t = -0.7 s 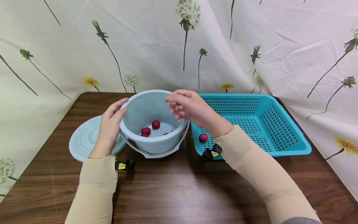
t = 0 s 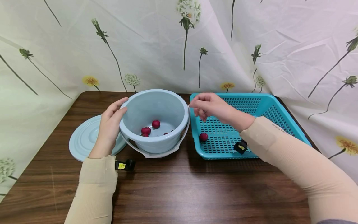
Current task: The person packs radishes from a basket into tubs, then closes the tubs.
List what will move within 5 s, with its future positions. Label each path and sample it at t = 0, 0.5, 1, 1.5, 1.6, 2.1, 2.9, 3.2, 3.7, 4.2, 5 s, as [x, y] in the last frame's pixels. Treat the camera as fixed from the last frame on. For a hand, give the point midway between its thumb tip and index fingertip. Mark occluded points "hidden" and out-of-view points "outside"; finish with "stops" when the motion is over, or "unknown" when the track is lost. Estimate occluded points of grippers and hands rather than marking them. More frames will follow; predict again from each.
red radish: [203, 137] [203, 137] [203, 137] [204, 137] [205, 137] [206, 136] [209, 122] [211, 120] [202, 112] [187, 109] [164, 119]
right hand: [184, 108] [189, 115] [192, 126] [194, 135] [195, 137] [196, 136] [200, 122] [201, 120] [192, 111] [177, 107] [154, 117]

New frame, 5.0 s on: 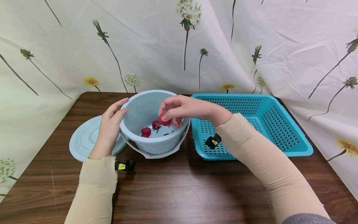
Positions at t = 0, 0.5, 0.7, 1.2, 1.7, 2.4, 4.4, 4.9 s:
red radish: [165, 119] [161, 124] [160, 126] [158, 129] [156, 134] hidden hidden hidden
left hand: [119, 102] [119, 102] [120, 102] [120, 102] [120, 102] [120, 102] [52, 114] [56, 117]
right hand: [155, 118] [151, 123] [150, 125] [148, 127] [148, 127] [148, 120] [104, 149] [110, 140]

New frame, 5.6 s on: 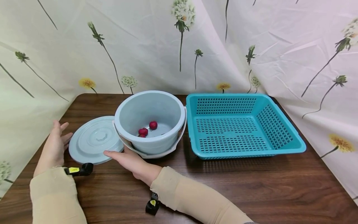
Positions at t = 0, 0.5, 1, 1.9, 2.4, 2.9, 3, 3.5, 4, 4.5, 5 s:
round light blue lid: [98, 139] [93, 143] [93, 145] [79, 135] [69, 117] [82, 102] [90, 100] [118, 101] [143, 107] [150, 113] [151, 115]
left hand: [56, 121] [53, 124] [51, 129] unknown
right hand: [105, 140] [103, 140] [104, 140] [90, 148] [86, 144] [102, 133] [108, 129] [141, 119] [172, 112] [182, 117] [183, 119]

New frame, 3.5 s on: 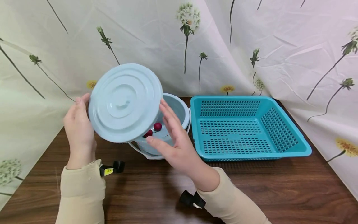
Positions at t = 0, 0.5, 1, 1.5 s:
round light blue lid: [125, 103] [149, 109] [155, 114] [156, 116]
left hand: [78, 95] [103, 100] [109, 102] [110, 103]
right hand: [147, 120] [177, 114] [187, 119] [187, 121]

